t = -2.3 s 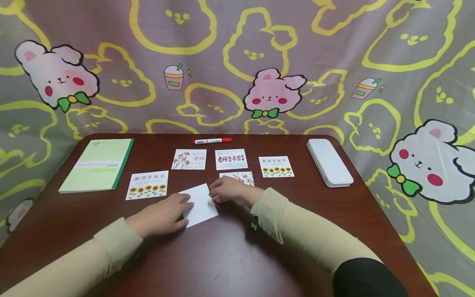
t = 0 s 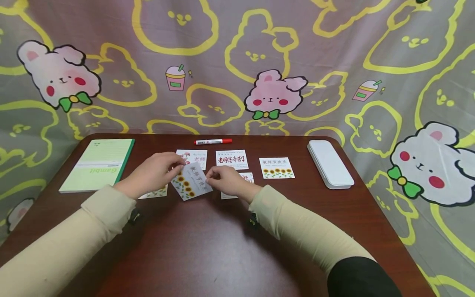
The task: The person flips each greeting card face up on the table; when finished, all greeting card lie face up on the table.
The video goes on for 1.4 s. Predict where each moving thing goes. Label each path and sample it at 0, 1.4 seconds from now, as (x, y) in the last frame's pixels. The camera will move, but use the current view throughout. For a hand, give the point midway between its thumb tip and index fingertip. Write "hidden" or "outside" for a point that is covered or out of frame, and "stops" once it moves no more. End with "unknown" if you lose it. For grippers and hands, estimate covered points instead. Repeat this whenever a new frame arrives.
left hand: (183, 167) (171, 172)

